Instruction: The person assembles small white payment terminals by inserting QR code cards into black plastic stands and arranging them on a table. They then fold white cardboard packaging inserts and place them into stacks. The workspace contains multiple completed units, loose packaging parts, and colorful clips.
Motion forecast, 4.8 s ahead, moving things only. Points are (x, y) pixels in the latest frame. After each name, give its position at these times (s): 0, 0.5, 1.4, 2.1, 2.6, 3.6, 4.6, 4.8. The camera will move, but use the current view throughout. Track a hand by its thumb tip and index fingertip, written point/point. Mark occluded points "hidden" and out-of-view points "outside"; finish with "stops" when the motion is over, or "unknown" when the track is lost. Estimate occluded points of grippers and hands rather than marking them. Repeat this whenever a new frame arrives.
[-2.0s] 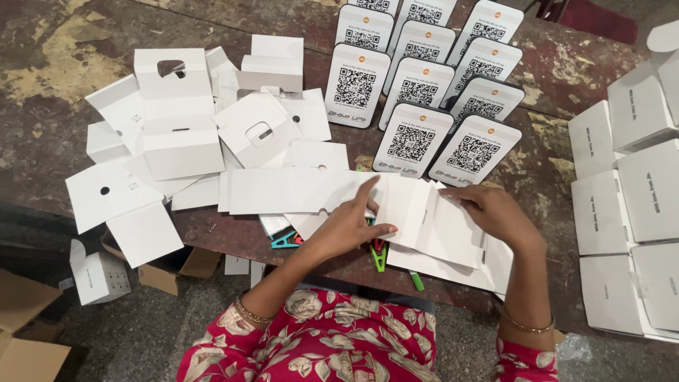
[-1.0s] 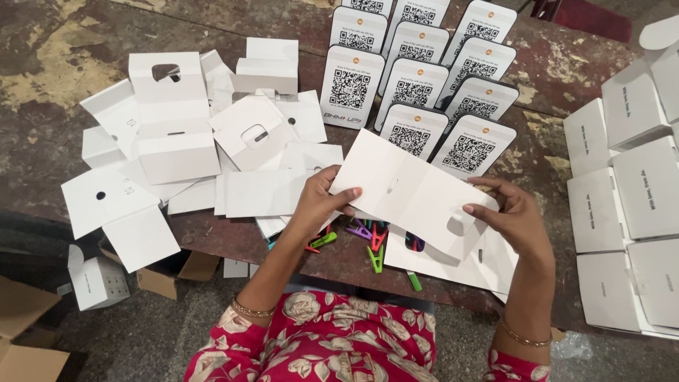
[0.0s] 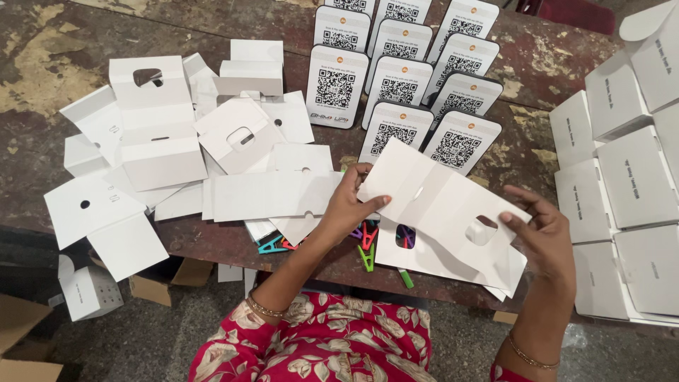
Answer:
white cardboard insert with cutout and slot: (442, 208) (523, 204) (431, 245) (428, 210) (414, 203) (415, 189) (466, 196) (527, 201)
left hand: (391, 200)/(376, 168) (448, 238)/(441, 184) (415, 240)/(433, 210) (358, 220)/(371, 211) (347, 221)/(367, 209) (393, 242)/(391, 191) (413, 251)/(456, 204) (461, 234)/(509, 206)
right hand: (501, 215)/(507, 191) (593, 237)/(596, 227) (458, 211)/(481, 178) (487, 222)/(491, 202) (479, 241)/(446, 225) (421, 226)/(441, 197) (482, 230)/(491, 200) (553, 240)/(570, 221)

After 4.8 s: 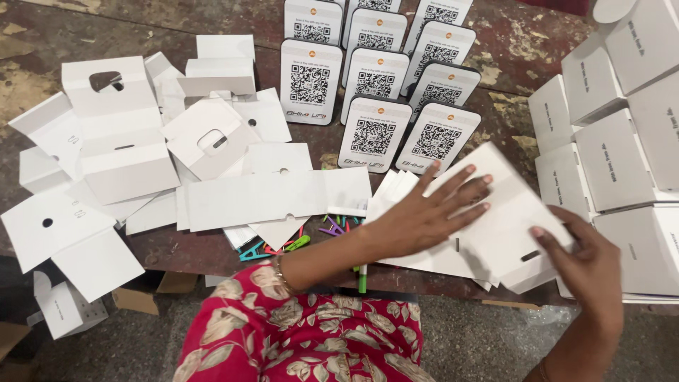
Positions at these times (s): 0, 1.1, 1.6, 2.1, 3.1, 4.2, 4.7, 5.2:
white cardboard insert with cutout and slot: (501, 218) (485, 180) (476, 176) (489, 163) (489, 163) hidden hidden hidden
white cardboard insert with cutout and slot: (430, 258) (430, 258) (428, 229) (420, 194) (547, 182) (505, 176) (502, 160) (486, 161)
left hand: (445, 232)/(490, 203) (470, 259)/(474, 220) (425, 288)/(446, 227) (400, 271)/(433, 214) (497, 234)/(469, 179) (494, 210)/(471, 172) (476, 229)/(468, 189) (473, 233)/(467, 192)
right hand: (535, 233)/(551, 213) (453, 170)/(465, 145) (455, 167)/(468, 142) (463, 176)/(476, 146) (520, 246)/(516, 185) (507, 167)/(515, 152) (464, 166)/(471, 141) (462, 167)/(470, 143)

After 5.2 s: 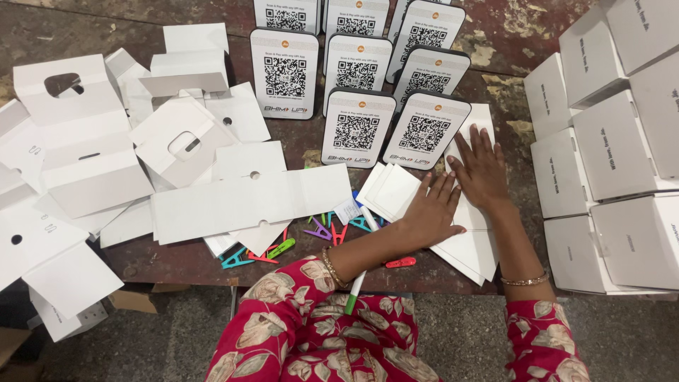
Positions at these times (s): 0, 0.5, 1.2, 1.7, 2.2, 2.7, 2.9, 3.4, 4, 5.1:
long white cardboard insert with round-hole tab: (253, 202) (253, 202) (253, 202) (252, 204) (264, 169) (412, 208) (457, 204) (611, 171) (487, 184) (480, 179)
left hand: (463, 228)/(456, 185) (450, 251)/(448, 199) (403, 254)/(410, 213) (273, 229)/(274, 194) (239, 184)/(243, 164) (383, 195)/(390, 168) (397, 217)/(407, 175) (464, 236)/(468, 188) (464, 222)/(459, 201) (469, 193)/(452, 163)
right hand: (451, 159)/(459, 133) (449, 160)/(458, 134) (448, 159)/(455, 137) (445, 180)/(451, 152) (436, 192)/(449, 158) (448, 212)/(457, 180) (504, 200)/(511, 201) (664, 187)/(664, 173) (482, 205)/(477, 181) (510, 166)/(523, 145)

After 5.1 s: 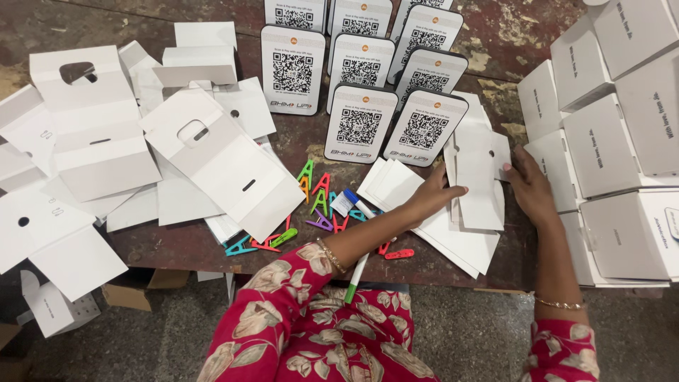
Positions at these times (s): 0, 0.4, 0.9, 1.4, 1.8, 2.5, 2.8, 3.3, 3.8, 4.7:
white cardboard insert with cutout and slot: (222, 162) (222, 162) (222, 162) (222, 162) (222, 162) (222, 162) (224, 170) (228, 157) (247, 161) (517, 176)
left hand: (466, 191)/(450, 163) (464, 185)/(456, 159) (473, 207)/(457, 167) (460, 219)/(457, 171) (454, 232)/(454, 194) (336, 215)/(331, 190) (303, 241)/(266, 191) (266, 216)/(252, 188) (238, 179)/(232, 159) (453, 255)/(449, 208)
right hand: (505, 167)/(518, 147) (489, 171)/(496, 150) (464, 158)/(472, 135) (450, 158)/(464, 135) (450, 158)/(464, 134) (454, 167)/(460, 154) (369, 206)/(368, 190) (274, 217)/(287, 147) (305, 234)/(324, 156) (528, 195)/(545, 180)

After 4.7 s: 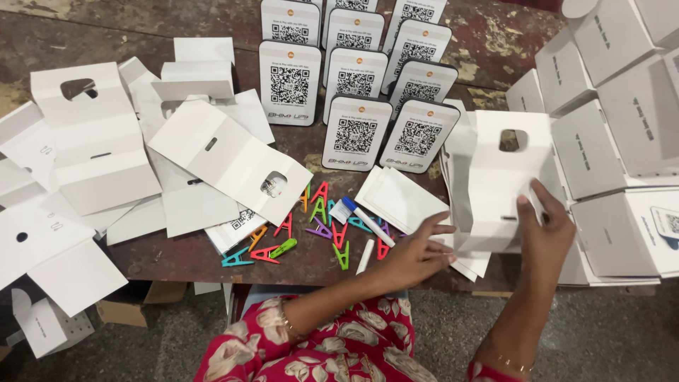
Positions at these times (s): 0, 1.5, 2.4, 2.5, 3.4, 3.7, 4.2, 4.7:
white cardboard insert with cutout and slot: (509, 180) (464, 167) stops
white cardboard insert with cutout and slot: (229, 161) (229, 161) (229, 161) (229, 161) (229, 161) (231, 163) (231, 170) (286, 175)
left hand: (452, 259)/(446, 214) (466, 238)/(467, 208) (465, 253)/(457, 211) (462, 254)/(457, 212) (420, 251)/(434, 224) (317, 209)/(315, 177) (277, 219)/(271, 200) (320, 229)/(311, 221)
right hand: (520, 198)/(536, 183) (433, 163)/(445, 136) (436, 156)/(451, 131) (440, 153)/(450, 130) (444, 154)/(454, 136) (447, 164)/(450, 153) (414, 184)/(425, 171) (345, 204)/(348, 168)

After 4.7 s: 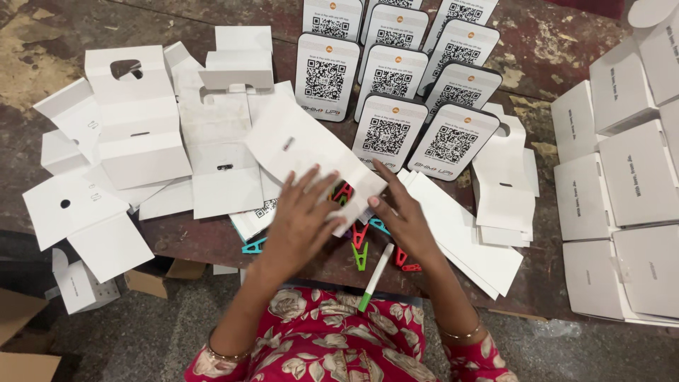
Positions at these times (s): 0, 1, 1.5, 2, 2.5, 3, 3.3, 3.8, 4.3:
white cardboard insert with cutout and slot: (313, 161) (396, 185) (417, 212) (467, 218) (521, 174) (512, 171) (506, 171) stops
left hand: (342, 219)/(334, 210) (332, 176)/(324, 167) (375, 205)/(375, 184) (416, 192)/(409, 149) (492, 251)/(495, 200) (488, 250)/(500, 202) (484, 253)/(498, 210) (480, 257)/(488, 220) (478, 258)/(485, 220)
right hand: (370, 197)/(376, 160) (463, 207)/(473, 185) (461, 241)/(474, 210) (503, 229)/(516, 201) (545, 175)/(552, 159) (522, 170)/(543, 146) (479, 158)/(497, 132) (470, 164)/(487, 138) (468, 160)/(476, 139)

